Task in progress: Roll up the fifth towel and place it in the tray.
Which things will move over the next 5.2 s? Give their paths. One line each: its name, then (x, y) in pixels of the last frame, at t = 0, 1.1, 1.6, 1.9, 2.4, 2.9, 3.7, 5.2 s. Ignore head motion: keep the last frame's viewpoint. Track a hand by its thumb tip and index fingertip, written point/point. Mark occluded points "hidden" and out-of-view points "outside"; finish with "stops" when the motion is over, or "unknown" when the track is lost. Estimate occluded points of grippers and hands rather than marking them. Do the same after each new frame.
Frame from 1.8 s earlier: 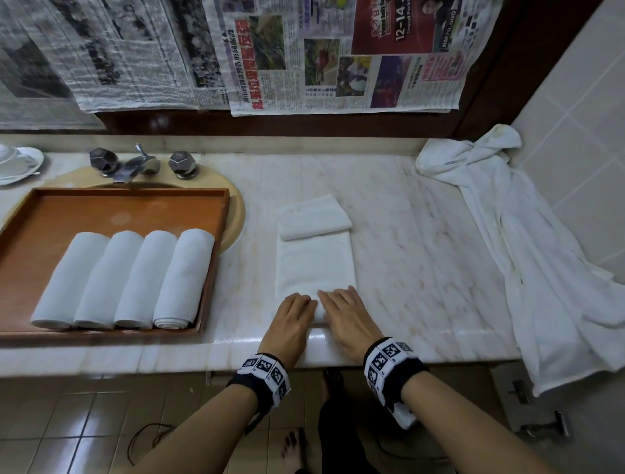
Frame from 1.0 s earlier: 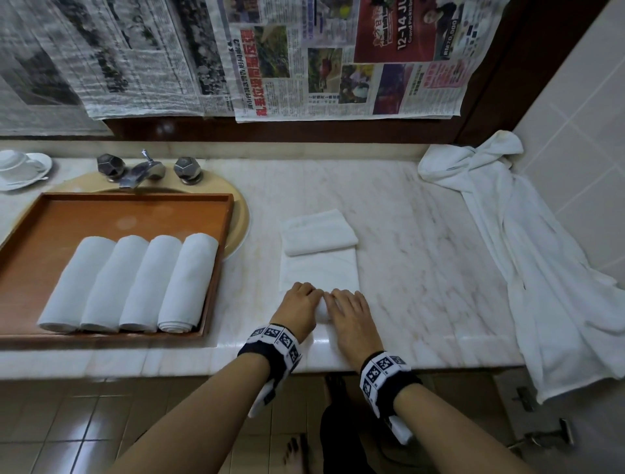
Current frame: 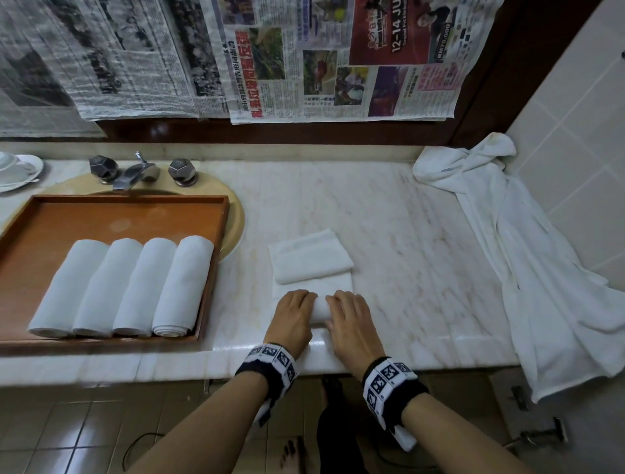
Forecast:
white hand towel: (312, 279) (312, 278) (314, 274) (313, 274) (311, 280) (312, 281) (312, 274) (232, 232)
left hand: (300, 325)/(312, 301) (301, 327)/(313, 307) (302, 318)/(315, 299) (307, 305)/(318, 296) (301, 319)/(311, 300) (307, 305)/(312, 291) (300, 305)/(306, 279) (235, 261)/(220, 224)
right hand: (334, 328)/(329, 305) (343, 250)/(348, 225) (326, 301)/(325, 302) (321, 317)/(323, 296) (331, 307)/(323, 290) (329, 295)/(321, 289) (327, 310)/(317, 269) (237, 260)/(239, 224)

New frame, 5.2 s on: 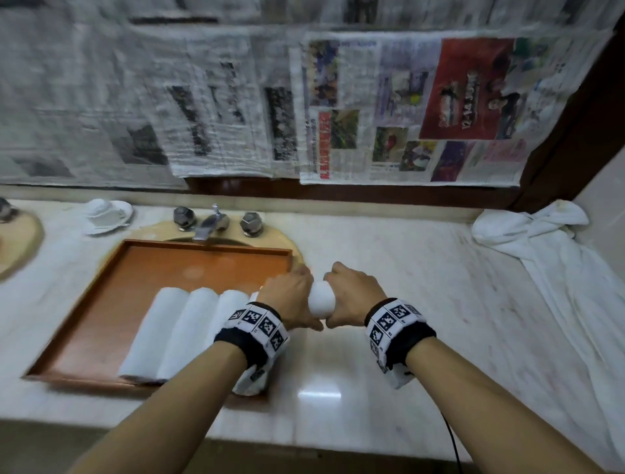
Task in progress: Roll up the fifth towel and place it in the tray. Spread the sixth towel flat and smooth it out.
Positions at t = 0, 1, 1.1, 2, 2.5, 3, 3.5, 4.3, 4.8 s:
white hand towel: (320, 299) (152, 320) (153, 321) (140, 311) stops
white hand towel with small label: (591, 327) (591, 327) (591, 327) (591, 327) (591, 327) (600, 406) (594, 339) (491, 122) (517, 142)
left hand: (315, 324)/(300, 285) (139, 312)/(123, 323) (138, 312)/(123, 326) (192, 277)/(193, 274) (593, 340)/(597, 345) outside outside outside unknown
right hand: (317, 323)/(319, 286) (245, 329)/(275, 304) (245, 329)/(276, 304) (268, 291)/(277, 279) (611, 383)/(608, 366) outside outside outside unknown

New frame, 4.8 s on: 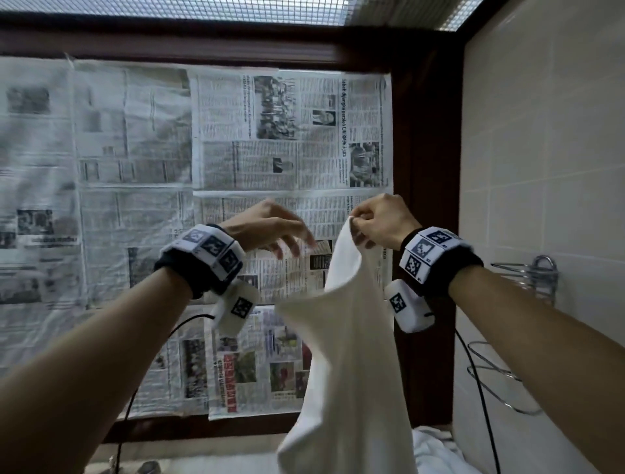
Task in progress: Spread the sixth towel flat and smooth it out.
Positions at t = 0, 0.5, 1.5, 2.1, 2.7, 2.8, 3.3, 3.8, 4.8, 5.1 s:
white hand towel with small label: (353, 371) (349, 348) (340, 340) (322, 363) outside outside outside outside outside outside
left hand: (305, 234)/(315, 238) (323, 242)/(327, 226) (255, 221)/(256, 233) (241, 217)/(240, 225) (258, 458)/(251, 464) outside outside outside outside outside
right hand: (354, 217)/(348, 223) (332, 229)/(327, 225) (408, 234)/(405, 239) (385, 227)/(382, 227) (359, 453)/(359, 438) outside outside outside outside outside

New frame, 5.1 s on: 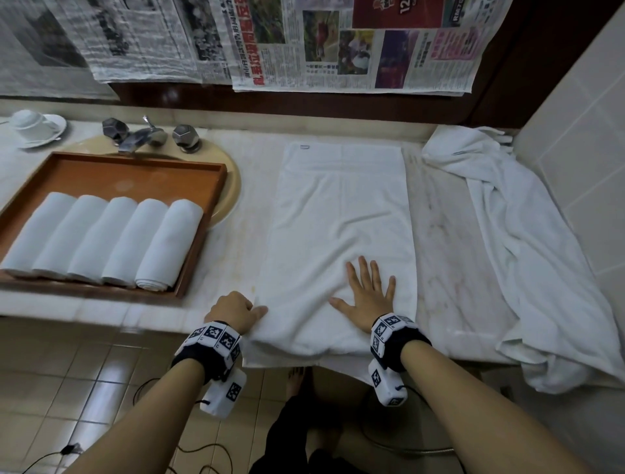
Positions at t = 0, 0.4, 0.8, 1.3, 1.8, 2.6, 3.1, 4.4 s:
left hand: (264, 308)/(245, 321) (320, 294)/(315, 270) (326, 303)/(320, 276) (296, 281)/(276, 261) (314, 251)/(298, 236) (339, 196)/(334, 184) (314, 164)/(301, 161) (328, 177)/(326, 166)
right hand: (330, 298)/(349, 263) (340, 294)/(349, 270) (392, 325)/(399, 296) (394, 293)/(412, 274) (365, 264)/(381, 243) (349, 211)/(354, 192) (374, 183)/(388, 170) (346, 191)/(348, 175)

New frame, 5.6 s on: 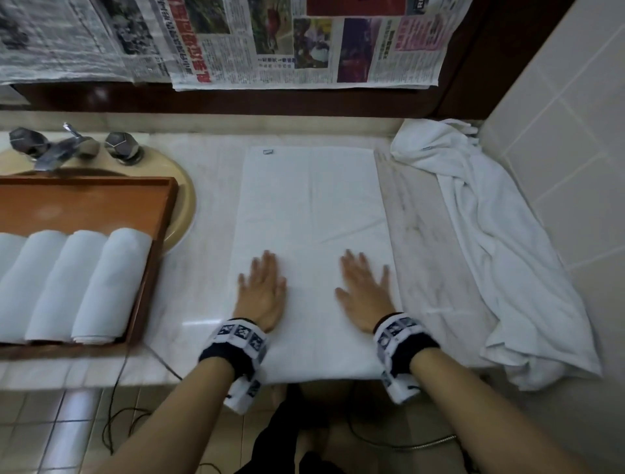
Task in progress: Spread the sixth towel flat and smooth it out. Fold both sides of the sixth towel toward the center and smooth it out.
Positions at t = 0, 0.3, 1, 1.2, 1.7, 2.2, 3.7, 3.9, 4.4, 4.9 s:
white hand towel with small label: (312, 262) (312, 262) (312, 262) (312, 262) (312, 262) (312, 262) (315, 264) (317, 266) (293, 259) (284, 261)
left hand: (282, 281)/(273, 258) (269, 298)/(255, 275) (258, 319)/(247, 290) (243, 314)/(223, 291) (309, 279)/(301, 259) (317, 222)/(312, 213) (305, 168)/(295, 177) (346, 202)/(335, 215) (298, 168)/(292, 182) (240, 199)/(240, 217)
right hand: (340, 287)/(345, 258) (357, 300)/(366, 273) (355, 322)/(358, 292) (375, 309)/(392, 283) (316, 284)/(316, 259) (321, 232)/(318, 212) (335, 133)/(332, 129) (319, 127)/(320, 128) (307, 116)/(304, 122) (260, 141)/(261, 143)

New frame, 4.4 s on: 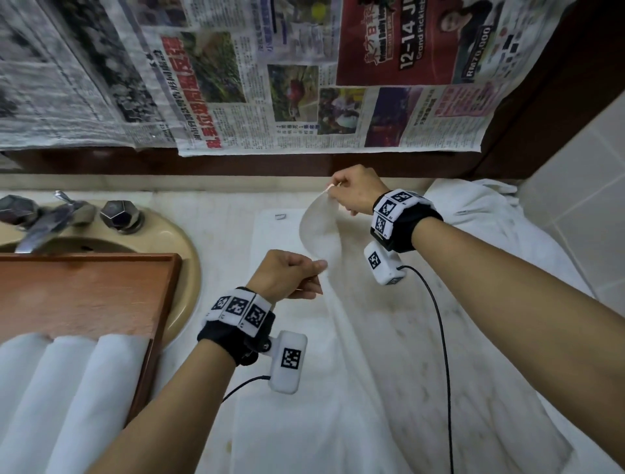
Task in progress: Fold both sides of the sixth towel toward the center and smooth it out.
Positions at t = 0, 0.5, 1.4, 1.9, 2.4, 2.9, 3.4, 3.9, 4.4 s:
white hand towel with small label: (314, 352) (296, 338) (295, 328) (293, 331) (291, 345) (295, 368) (291, 377) (286, 384) (287, 387)
left hand: (325, 262)/(318, 278) (254, 281)/(253, 306) (249, 266)/(247, 279) (253, 264)/(252, 287) (256, 263)/(244, 283) (280, 329)/(281, 330) (280, 426)/(285, 422) outside outside
right hand: (333, 191)/(329, 197) (276, 209)/(277, 210) (288, 209)/(285, 206) (275, 245)/(265, 221) (298, 275)/(293, 246) (325, 361)/(317, 342) (331, 399)/(325, 343) (336, 395)/(323, 359) (332, 451)/(328, 368)

